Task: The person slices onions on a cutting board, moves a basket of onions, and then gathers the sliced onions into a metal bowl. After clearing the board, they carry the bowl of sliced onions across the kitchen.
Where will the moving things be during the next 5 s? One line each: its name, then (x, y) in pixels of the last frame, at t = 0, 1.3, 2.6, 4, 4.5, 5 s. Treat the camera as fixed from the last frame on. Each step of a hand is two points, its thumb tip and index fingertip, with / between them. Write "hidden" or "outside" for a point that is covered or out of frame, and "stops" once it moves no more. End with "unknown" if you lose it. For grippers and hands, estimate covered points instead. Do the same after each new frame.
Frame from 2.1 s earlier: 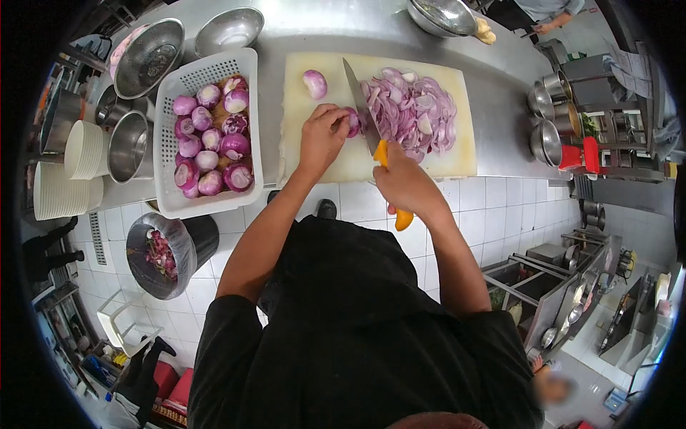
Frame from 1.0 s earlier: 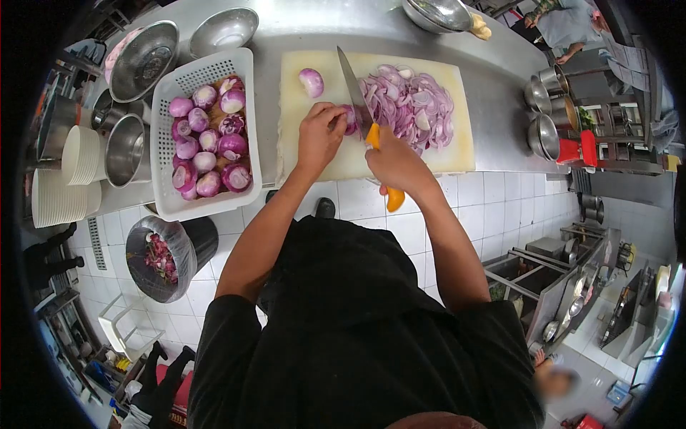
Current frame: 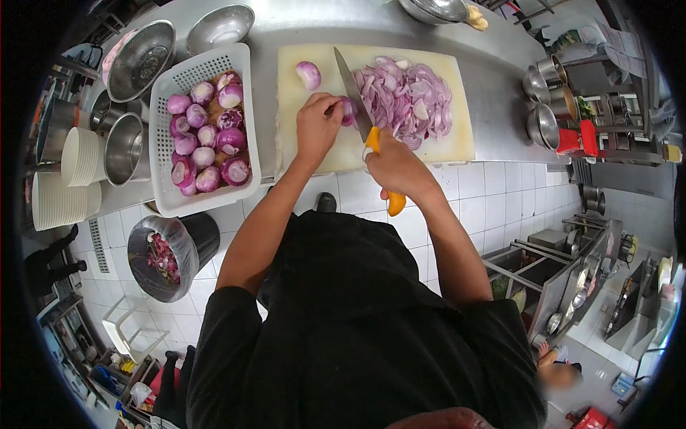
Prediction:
knife with orange handle: (363, 119) (356, 108) (364, 114) (366, 124) (361, 104) (358, 118)
right hand: (372, 154)/(379, 145) (361, 148)/(368, 141) (368, 145)/(378, 135) (375, 158)/(382, 150) (371, 135)/(375, 127) (365, 154)/(372, 143)

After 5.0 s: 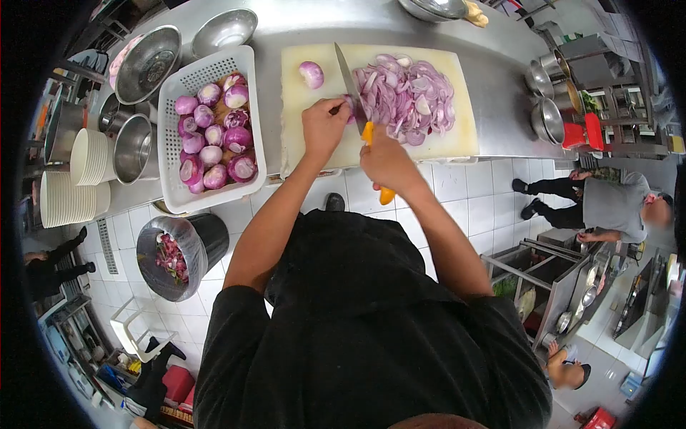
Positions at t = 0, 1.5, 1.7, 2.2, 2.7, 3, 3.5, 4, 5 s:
right hand: (367, 149)/(375, 138) (371, 143)/(379, 135) (369, 145)/(378, 138) (370, 133)/(376, 126) (374, 152)/(380, 142) (355, 140)/(365, 129) (378, 154)/(382, 142) (373, 151)/(379, 145) (365, 154)/(372, 147)

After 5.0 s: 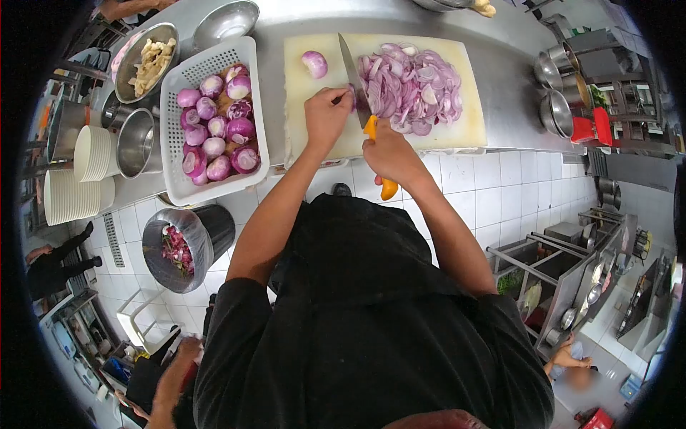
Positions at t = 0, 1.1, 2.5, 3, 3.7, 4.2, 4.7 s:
knife with orange handle: (363, 109) (362, 99) (351, 94) stops
perforated metal colander: (147, 62) (147, 62) hidden (139, 61) outside outside outside
white serving dish: hidden hidden hidden hidden hidden (281, 9) (308, 13)
pile of pale fried food strips: (152, 65) (152, 65) hidden (150, 61) outside outside outside
right hand: (370, 144)/(377, 137) (365, 129)/(372, 127) unknown

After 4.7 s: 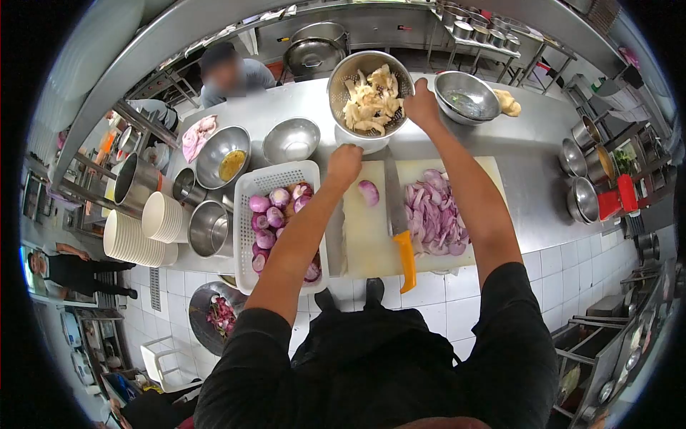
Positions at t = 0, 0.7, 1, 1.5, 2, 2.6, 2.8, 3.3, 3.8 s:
perforated metal colander: (371, 93) (363, 105) (361, 101) (357, 93) (357, 75) (357, 75) (288, 89) (198, 154) (224, 158)
pile of pale fried food strips: (372, 101) (365, 118) (366, 113) (367, 122) (365, 129) (361, 132) stops
left hand: (354, 158)/(356, 154) (351, 145)/(330, 141) (350, 142)/(327, 127) (354, 132)/(329, 108) (353, 138)/(343, 120) (343, 149)/(335, 136) (328, 173)/(324, 151) (201, 260)/(197, 240) (180, 287)/(179, 276)
right hand: (410, 97)/(419, 87) (403, 110)/(409, 103) (402, 109)/(407, 102) (400, 103)/(402, 96) (403, 85)/(406, 79) (394, 86)/(403, 81) (333, 88)/(340, 81) (218, 143)/(212, 139) (256, 117)/(259, 116)

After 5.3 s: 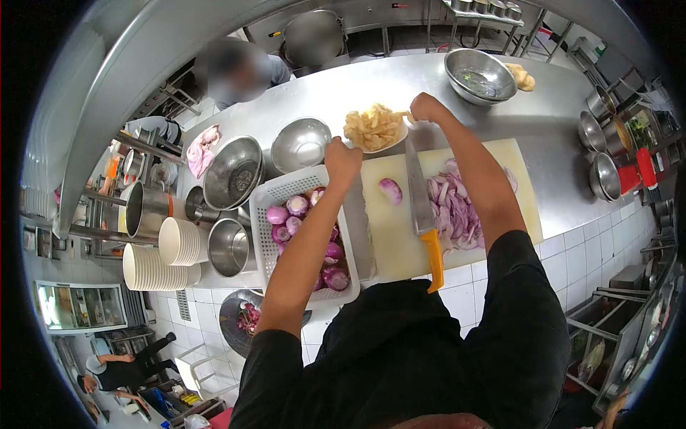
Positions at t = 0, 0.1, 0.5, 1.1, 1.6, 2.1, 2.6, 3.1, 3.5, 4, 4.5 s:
white serving dish: (375, 132) (375, 132) (376, 132) (376, 132) (375, 130) (400, 90) (505, 244) outside outside outside outside
pile of pale fried food strips: (374, 128) (374, 128) (376, 127) (375, 127) (373, 127) (398, 87) (506, 249) outside outside outside outside
left hand: (355, 149)/(339, 142) (356, 145)/(344, 142) (360, 138)/(350, 129) (357, 144)/(347, 143) (299, 222)/(296, 215) (259, 252)/(266, 248) (319, 306)/(345, 301) (386, 404)/(395, 397) (400, 428)/(401, 420) outside (355, 421)/(354, 414)
right hand: (414, 113)/(418, 114) (414, 121)/(417, 122) (404, 121)/(410, 122) (400, 105)/(400, 107) (391, 111)/(391, 111) (427, 87)/(424, 88) (533, 272)/(530, 265) outside outside outside outside

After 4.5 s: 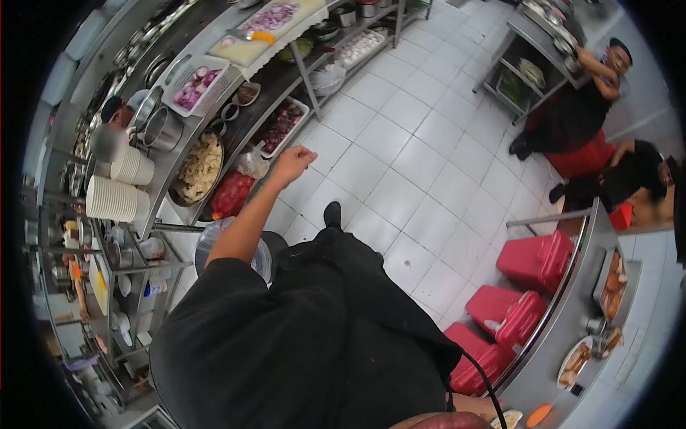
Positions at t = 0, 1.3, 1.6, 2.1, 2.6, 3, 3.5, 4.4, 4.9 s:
red onion half: (227, 42) (227, 42) (226, 43) (242, 49) stops
left hand: (315, 155)/(311, 158) (219, 44)/(214, 44) (227, 33)/(222, 33) (239, 37)/(234, 36) stops
right hand: (492, 374)/(489, 377) (266, 36)/(269, 31) (256, 36)/(256, 27) (260, 27)/(255, 22) (252, 23)/(252, 20) (253, 26)/(254, 24) (250, 32)/(251, 29) (247, 24)/(249, 24) (252, 37)/(254, 34)

